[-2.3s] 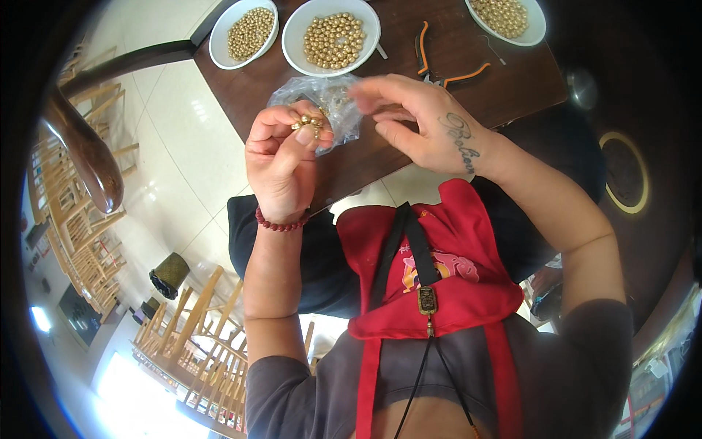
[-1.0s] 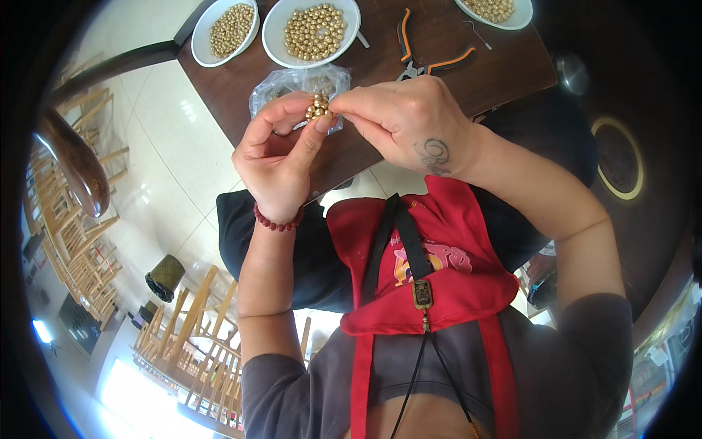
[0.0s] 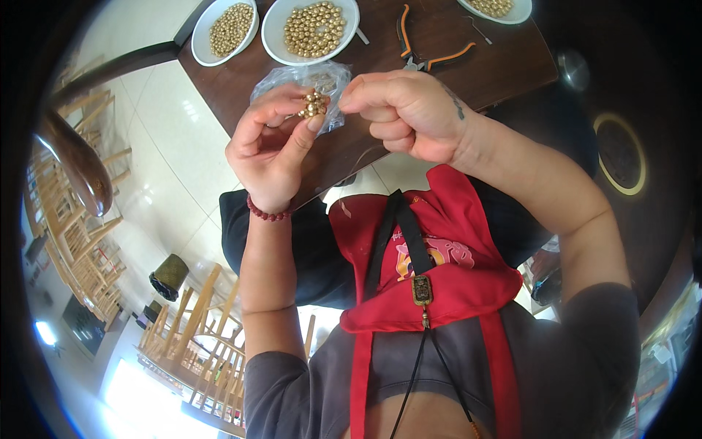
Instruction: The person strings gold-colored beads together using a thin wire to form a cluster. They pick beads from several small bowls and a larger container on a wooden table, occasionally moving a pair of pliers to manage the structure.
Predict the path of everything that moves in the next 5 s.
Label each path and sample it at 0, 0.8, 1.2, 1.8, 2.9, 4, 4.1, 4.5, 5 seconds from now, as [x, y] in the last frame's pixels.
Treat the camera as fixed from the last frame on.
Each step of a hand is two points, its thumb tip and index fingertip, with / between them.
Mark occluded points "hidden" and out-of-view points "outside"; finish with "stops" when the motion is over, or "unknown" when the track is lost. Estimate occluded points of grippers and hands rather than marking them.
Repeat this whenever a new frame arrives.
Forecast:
gold bead cluster on thin wire: [314, 104] [333, 118] [326, 116] [317, 117] [320, 110] [317, 109] [319, 109] [326, 107] [335, 109]
left hand: [315, 120]/[303, 104] [331, 132]/[321, 118] [327, 132]/[315, 112] [299, 126]/[303, 103] [325, 127]/[306, 100] [318, 119]/[312, 106] [319, 120]/[313, 106] [323, 117]/[322, 104] [331, 119]/[329, 103]
right hand: [345, 101]/[346, 106] [350, 114]/[351, 116] [352, 116]/[351, 112] [361, 106]/[349, 106] [353, 114]/[345, 109] [340, 120]/[337, 118] [342, 121]/[338, 119] [344, 112]/[339, 113] [352, 112]/[350, 114]

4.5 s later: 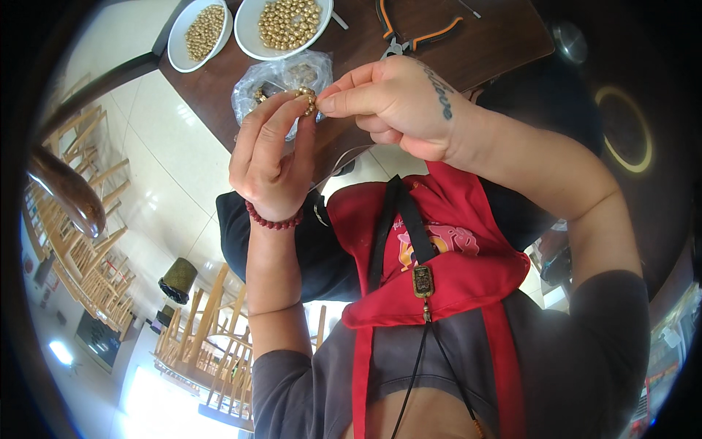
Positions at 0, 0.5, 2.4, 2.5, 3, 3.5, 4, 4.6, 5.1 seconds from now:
gold bead cluster on thin wire: [307, 101] [317, 102] [305, 112] [304, 111] [313, 113] [336, 121] [327, 113] [341, 126] [332, 119]
left hand: [306, 111]/[302, 98] [315, 112]/[310, 96] [317, 127]/[291, 118] [315, 126]/[290, 118] [319, 121]/[308, 115] [341, 135]/[331, 128] [332, 125]/[321, 114] [344, 137]/[338, 124] [340, 131]/[328, 123]
right hand: [326, 104]/[322, 105] [335, 103]/[333, 105] [338, 113]/[341, 115] [337, 116]/[342, 118] [352, 121]/[350, 119] [347, 96]/[351, 92] [347, 121]/[350, 118] [344, 112]/[342, 108] [343, 104]/[348, 99]

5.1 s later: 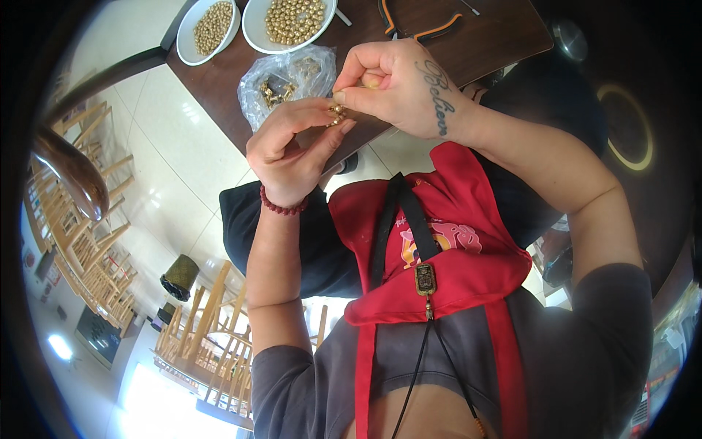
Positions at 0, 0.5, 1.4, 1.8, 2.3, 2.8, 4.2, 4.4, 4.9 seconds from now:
gold bead cluster on thin wire: [336, 113] [329, 111] [289, 101] [291, 94] [298, 90] [298, 93] [313, 100] [319, 103] [318, 97]
left hand: [343, 125]/[331, 117] [338, 122]/[320, 113] [280, 116]/[271, 94] [283, 111]/[273, 93] [292, 107]/[279, 90] [293, 110]/[278, 93] [315, 117]/[297, 101] [326, 121]/[307, 106] [320, 115]/[303, 98]
right hand: [346, 98]/[351, 94] [342, 102]/[346, 102] [347, 98]/[347, 99] [350, 83]/[344, 86] [350, 104]/[347, 101] [357, 98]/[347, 97] [355, 89]/[346, 87] [353, 100]/[348, 98] [352, 110]/[357, 105]

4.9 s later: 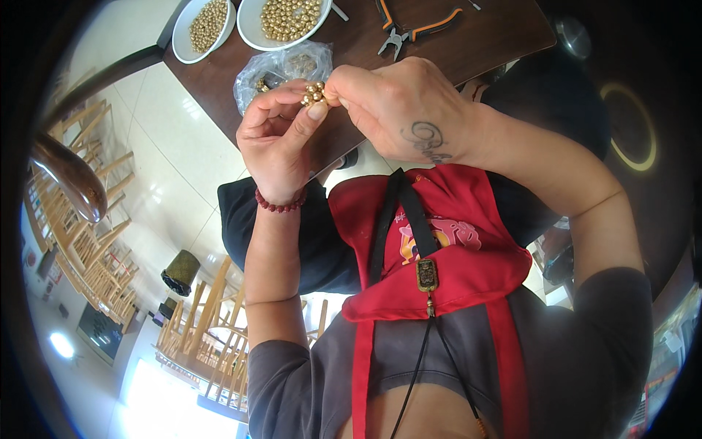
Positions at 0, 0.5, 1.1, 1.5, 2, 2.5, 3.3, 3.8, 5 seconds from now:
gold bead cluster on thin wire: [314, 94] [289, 103] [312, 99] [319, 107] [316, 111] [307, 98] [314, 114] [305, 98] [312, 109]
left hand: [316, 113]/[299, 96] [281, 114]/[272, 99] [315, 115]/[297, 100] [321, 126]/[307, 110] [306, 124]/[297, 103] [301, 114]/[289, 94] [306, 128]/[287, 92] [297, 114]/[271, 90] [319, 124]/[307, 94]
right hand: [348, 107]/[353, 103] [353, 95]/[348, 90] [356, 119]/[347, 120] [347, 96]/[341, 112] [350, 80]/[339, 87] [352, 93]/[342, 93] [341, 90]/[347, 85] [340, 101]/[348, 100] [360, 127]/[351, 117]

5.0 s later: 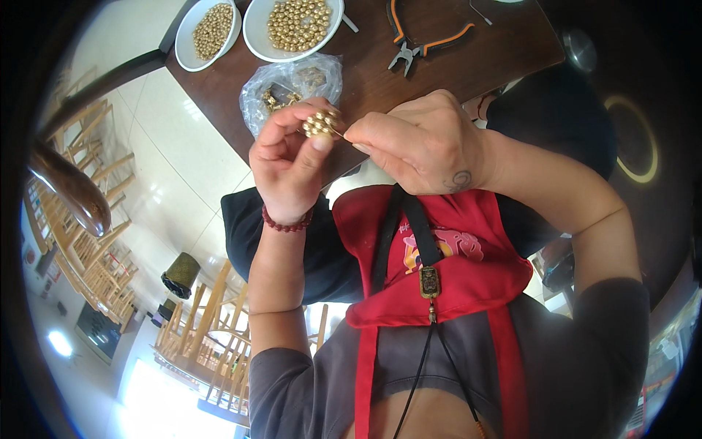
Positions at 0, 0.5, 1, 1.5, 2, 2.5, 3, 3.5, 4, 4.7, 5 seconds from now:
gold bead cluster on thin wire: [320, 124] [322, 115] [323, 121] [326, 131] [315, 116] [338, 138] [315, 120] [330, 137] [335, 133] [339, 128] [338, 126]
left hand: [327, 139]/[315, 108] [308, 131]/[312, 103] [305, 135]/[317, 105] [304, 144]/[323, 113] [302, 132]/[304, 106] [340, 150]/[331, 129] [305, 136]/[301, 109] [340, 154]/[314, 134] [348, 149]/[328, 126] [349, 142]/[341, 114] [346, 138]/[338, 112]
right hand: [368, 143]/[360, 134] [369, 138]/[365, 137] [381, 116]/[370, 113] [379, 104]/[370, 103] [378, 115]/[357, 112] [368, 121]/[364, 119] [355, 108]/[361, 109] [365, 138]/[370, 137] [364, 136]/[361, 137] [373, 126]/[367, 127] [374, 130]/[366, 129]

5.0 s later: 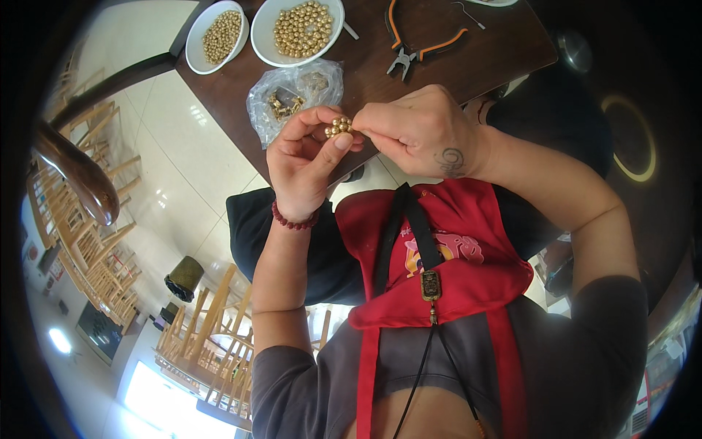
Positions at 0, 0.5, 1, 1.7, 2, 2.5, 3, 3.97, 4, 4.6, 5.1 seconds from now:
gold bead cluster on thin wire: [339, 127] [346, 138] [350, 137] [333, 125] [357, 138] [335, 124] [370, 144] [347, 123] [345, 121] [344, 122] hidden
left hand: [346, 139]/[339, 115] [359, 148]/[348, 123] [359, 153]/[349, 127] [338, 130]/[331, 117] [362, 150]/[357, 136] [350, 138]/[340, 118] [375, 161]/[370, 137] [351, 140]/[349, 128] [349, 139]/[345, 127] [351, 132]/[344, 112] [350, 135]/[344, 115]
right hand: [373, 130]/[365, 130] [375, 146]/[374, 139] [363, 118]/[363, 116] [365, 133]/[363, 132] [370, 103]/[368, 102] [371, 121]/[369, 120] [363, 107]/[360, 103] [370, 86]/[369, 81] [371, 86]/[370, 81] [369, 120]/[361, 111] [368, 127]/[350, 120]

